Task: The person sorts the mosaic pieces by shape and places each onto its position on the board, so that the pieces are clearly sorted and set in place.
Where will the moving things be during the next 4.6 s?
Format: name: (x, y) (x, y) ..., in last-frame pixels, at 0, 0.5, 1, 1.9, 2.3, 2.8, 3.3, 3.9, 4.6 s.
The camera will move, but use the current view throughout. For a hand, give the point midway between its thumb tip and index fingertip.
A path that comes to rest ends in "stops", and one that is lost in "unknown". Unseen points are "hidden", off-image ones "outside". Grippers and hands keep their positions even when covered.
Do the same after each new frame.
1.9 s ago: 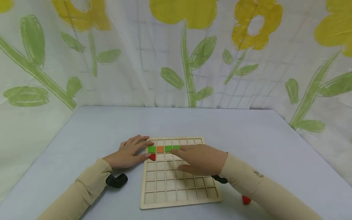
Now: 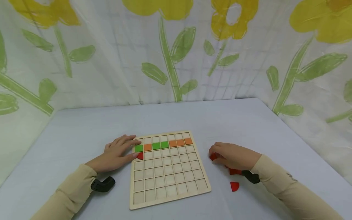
red quarter-circle mosaic piece: (213, 157) (213, 158) (190, 150) (147, 155) stops
red quarter-circle mosaic piece: (238, 172) (238, 172) hidden hidden hidden hidden hidden (239, 175) (240, 180)
right hand: (210, 160) (211, 160) (188, 155) (141, 159) (142, 159) (154, 155) (211, 173) (232, 179) (236, 185)

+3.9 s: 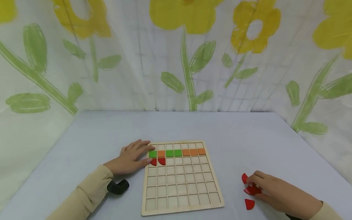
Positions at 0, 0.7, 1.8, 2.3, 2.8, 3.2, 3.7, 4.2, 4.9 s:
red quarter-circle mosaic piece: (255, 191) (256, 196) (250, 194) (200, 168) (171, 162) stops
right hand: (247, 195) (251, 201) (247, 201) (197, 173) (169, 166) (166, 165) (165, 164) (176, 160) (244, 192)

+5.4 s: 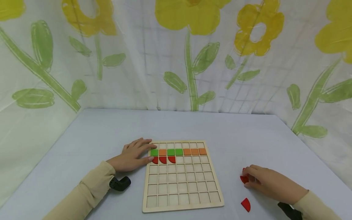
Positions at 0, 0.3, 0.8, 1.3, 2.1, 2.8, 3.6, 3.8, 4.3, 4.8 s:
red quarter-circle mosaic piece: (244, 179) (244, 180) (216, 168) (181, 160) stops
right hand: (243, 185) (241, 185) (215, 172) (181, 164) (176, 162) (180, 157) (231, 171) (237, 172) (236, 171) (232, 166)

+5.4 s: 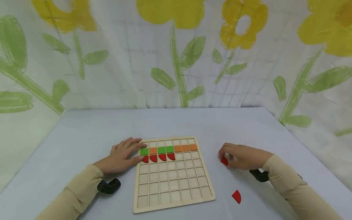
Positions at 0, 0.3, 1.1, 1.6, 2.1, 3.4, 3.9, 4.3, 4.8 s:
red quarter-circle mosaic piece: (224, 161) (221, 159) (180, 155) stops
red quarter-circle mosaic piece: (237, 196) (237, 196) (237, 196) (237, 196) (237, 196) (237, 196) (237, 193) (238, 196) (228, 187)
right hand: (221, 164) (219, 163) (177, 159) (176, 158) (175, 157) (220, 185) (227, 196) (233, 198) (224, 190)

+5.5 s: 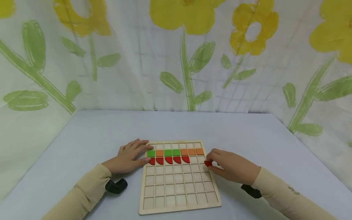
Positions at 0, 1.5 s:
red quarter-circle mosaic piece: (208, 163) (193, 158)
right hand: (206, 168) (191, 162)

